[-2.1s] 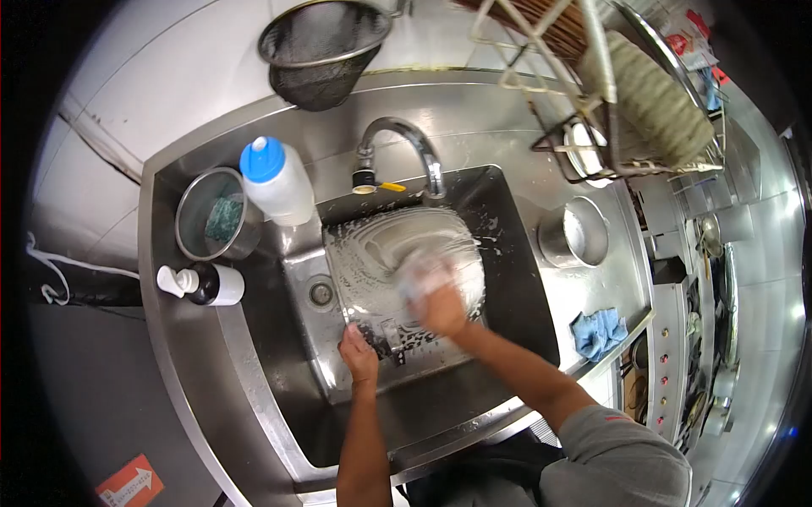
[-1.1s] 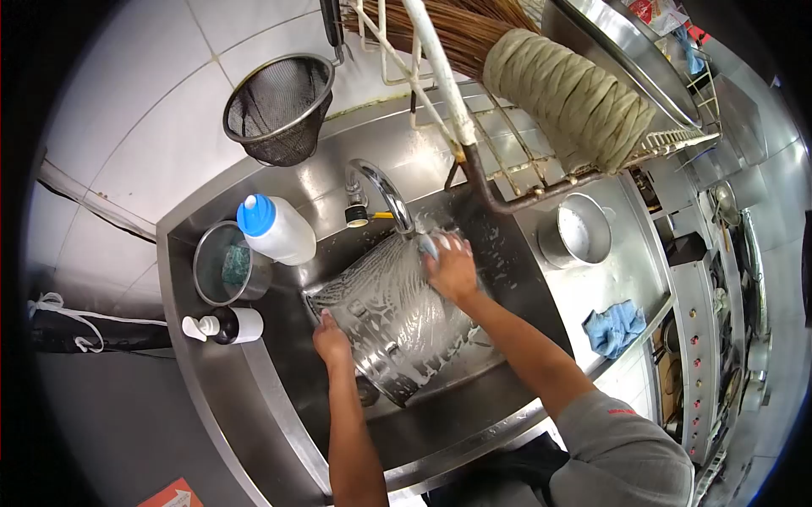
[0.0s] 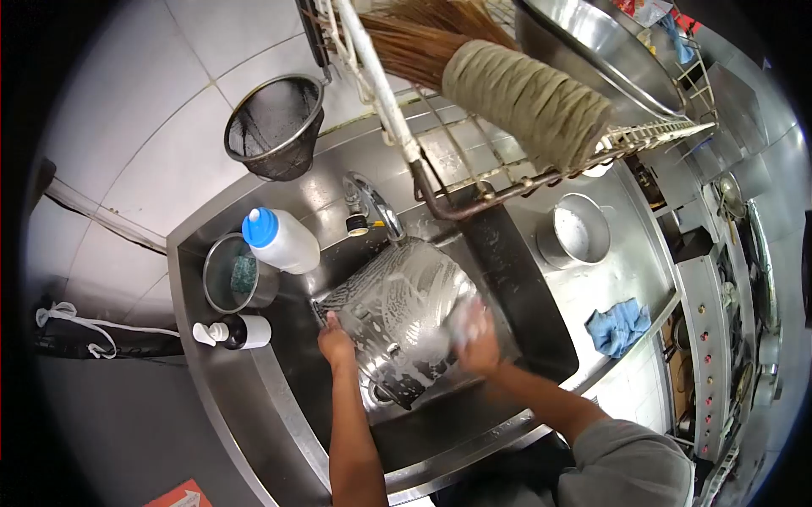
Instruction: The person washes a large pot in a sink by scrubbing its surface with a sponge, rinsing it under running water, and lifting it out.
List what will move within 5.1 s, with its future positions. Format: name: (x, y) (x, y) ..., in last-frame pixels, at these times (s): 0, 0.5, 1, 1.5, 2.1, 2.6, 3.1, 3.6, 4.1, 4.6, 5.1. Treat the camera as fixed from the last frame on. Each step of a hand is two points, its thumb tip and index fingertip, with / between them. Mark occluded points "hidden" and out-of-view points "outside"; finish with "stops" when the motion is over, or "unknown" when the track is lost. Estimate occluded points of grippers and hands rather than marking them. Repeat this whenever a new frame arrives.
large stainless steel pot: (398, 317) (398, 322) (400, 322) (398, 326) (394, 335) (390, 333) (397, 333) (408, 338) (383, 352) (382, 380) (373, 351)
light blue sponge: (466, 321) (380, 283) (402, 326) (401, 321) (370, 376) (359, 333) (334, 307) (363, 285) (366, 328) (370, 380) hidden
left hand: (327, 309)/(343, 330) (328, 309)/(341, 330) (333, 312)/(348, 334) (330, 315)/(347, 337) (323, 358)/(360, 339) (335, 353)/(359, 337) (381, 358)/(368, 349) (418, 379)/(406, 371) (375, 358)/(369, 356) (365, 370)/(372, 370) (385, 365)/(376, 358)
right hand: (455, 339)/(456, 314) (383, 301)/(366, 286) (414, 338)/(392, 329) (426, 334)/(403, 341) (380, 386)/(365, 365) (378, 359)/(372, 350) (350, 320)/(345, 307) (370, 296)/(357, 281) (390, 307)/(369, 290) (377, 391)/(369, 389) (383, 363)/(371, 344)

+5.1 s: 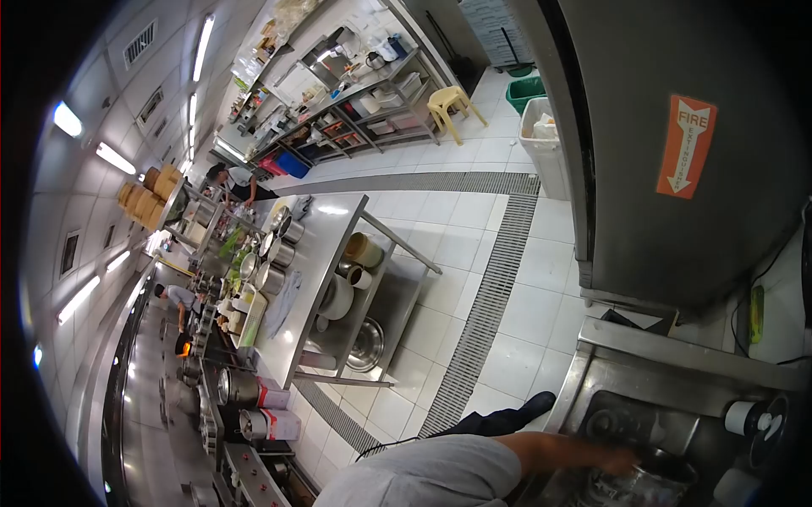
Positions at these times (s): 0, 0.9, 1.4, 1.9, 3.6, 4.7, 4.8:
large stainless steel pot: (643, 483) (647, 489) (649, 492) outside (636, 502) outside outside

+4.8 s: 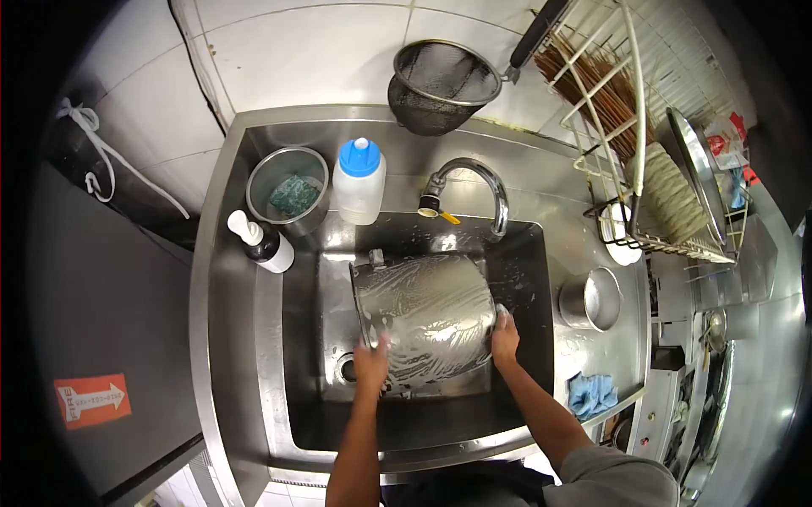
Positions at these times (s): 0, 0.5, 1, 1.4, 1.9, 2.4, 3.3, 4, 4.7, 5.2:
large stainless steel pot: (422, 318) (430, 314) (426, 313) (428, 307) (434, 304) (434, 311) (422, 311) (424, 307) stops
light blue sponge: (501, 316) (410, 255) (385, 325) (388, 345) (394, 302) (456, 248) (438, 243) (383, 325) (391, 237) (391, 298)
left hand: (384, 336)/(381, 335) (379, 345)/(378, 350) (385, 349)/(381, 355) (381, 354)/(384, 357) (369, 340)/(374, 350) (374, 354)/(376, 362) (374, 332)/(373, 338) (365, 337)/(370, 345) (364, 341)/(370, 353) (368, 271)/(361, 281)
right hand: (504, 310)/(501, 306) (403, 280)/(401, 264) (399, 324)/(382, 316) (404, 349)/(389, 340) (407, 297)/(405, 283) (461, 248)/(470, 237) (428, 263)/(437, 259) (384, 335)/(383, 311) (385, 255)/(384, 239) (396, 309)/(386, 289)

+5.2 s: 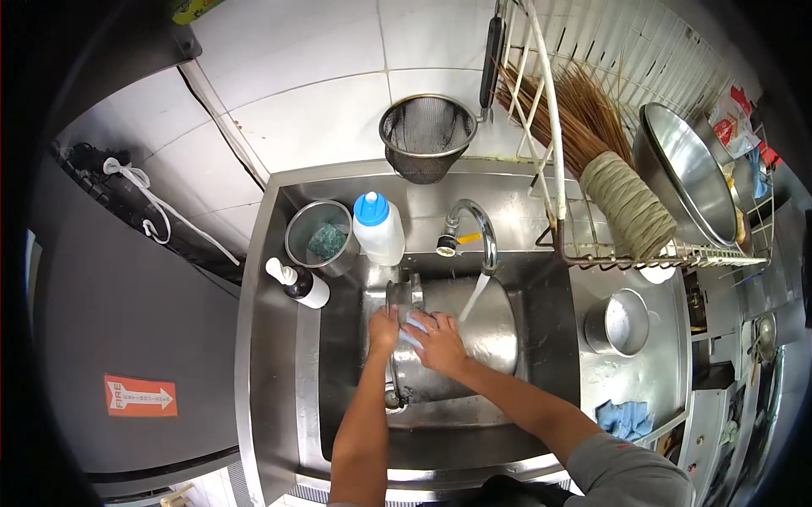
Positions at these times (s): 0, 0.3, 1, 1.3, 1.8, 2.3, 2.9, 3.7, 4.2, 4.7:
large stainless steel pot: (452, 340) (466, 347) (461, 359) (459, 355) (463, 351) (458, 352) (466, 355) (470, 358) (469, 362) (460, 355)
light blue sponge: (412, 330) (433, 283) (420, 325) (413, 367) (430, 303) (418, 356) (455, 286) (490, 316) (486, 315) (428, 327)
left hand: (395, 306)/(391, 315) (414, 336)/(408, 344) (399, 350)/(396, 357) (391, 346)/(399, 356) (398, 348)/(404, 364) (396, 366)/(402, 378) (393, 377)/(403, 384) (411, 366)/(408, 376) (418, 356)/(413, 365) (402, 352)/(406, 364)
right hand: (418, 340)/(408, 322) (428, 293)/(428, 282) (423, 337)/(420, 325) (422, 376)/(411, 372) (432, 321)/(425, 311) (430, 341)/(424, 331) (452, 299)/(449, 292) (483, 332)/(495, 317) (487, 325)/(492, 304) (435, 337)/(427, 328)

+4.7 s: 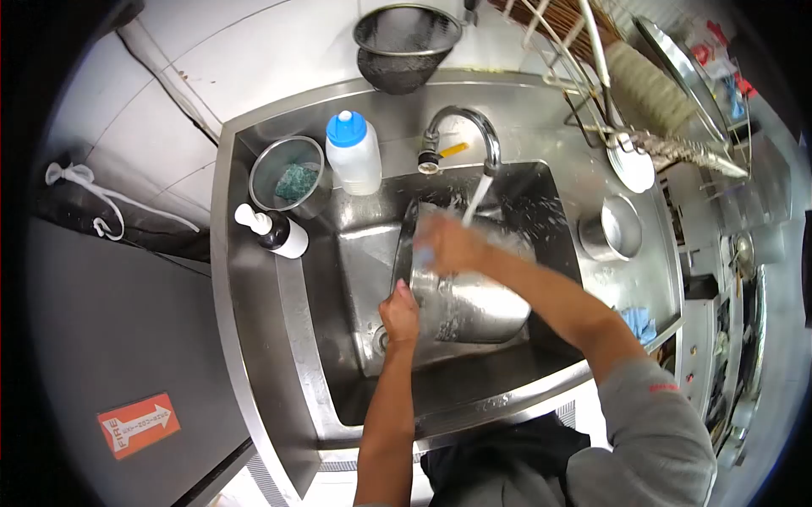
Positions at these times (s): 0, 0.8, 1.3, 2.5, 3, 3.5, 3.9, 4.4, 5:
large stainless steel pot: (463, 276) (473, 283) (484, 280) (447, 257) (448, 253) (436, 258) (436, 257) stops
light blue sponge: (424, 251) (476, 245) (490, 296) (463, 251) (475, 303) (469, 244) (469, 274) (488, 248) (503, 278)
left hand: (400, 285)/(406, 298) (399, 300)/(404, 314) (466, 258)/(453, 249) (442, 283)/(438, 295) (440, 285)/(436, 294) (440, 308)/(434, 317) (428, 302)/(425, 308) (427, 298)/(423, 304) (422, 298)/(420, 304)
right hand: (433, 262)/(422, 252) (473, 255)/(479, 237) (495, 304)/(498, 282) (468, 261)/(471, 242) (474, 314)/(477, 288) (469, 260)/(474, 234) (470, 283)/(470, 259) (477, 273)/(482, 246) (480, 295)/(502, 278)

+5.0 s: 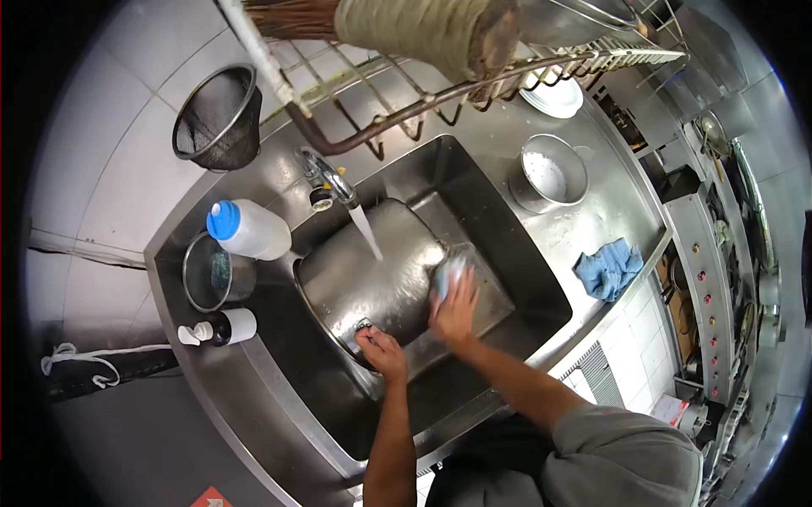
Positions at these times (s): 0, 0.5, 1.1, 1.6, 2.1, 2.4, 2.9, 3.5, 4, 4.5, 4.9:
large stainless steel pot: (370, 276) (366, 278) (373, 291) (373, 286) (379, 284) (382, 281) (387, 279) (388, 290) (389, 293) (392, 283) (398, 289)
light blue sponge: (448, 274) (435, 252) (382, 284) (328, 312) (355, 325) (321, 288) (402, 213) (413, 246) (321, 299) (403, 337) (418, 285)
left hand: (372, 328)/(374, 333) (368, 329)/(371, 333) (310, 317)/(318, 327) (321, 325)/(341, 329) (328, 326)/(346, 326) (328, 324)/(346, 324) (331, 298)/(337, 297) (389, 344)/(372, 344) (325, 324)/(345, 315) (335, 299)/(343, 295) (376, 337)/(375, 333)
right hand: (431, 300)/(446, 274) (424, 273)/(433, 246) (391, 290)/(377, 268) (336, 305)/(319, 290) (365, 324)/(347, 322) (334, 297)/(320, 289) (401, 227)/(393, 210) (419, 262)/(411, 242) (332, 312)/(322, 303) (425, 343)/(408, 337) (425, 285)/(413, 269)

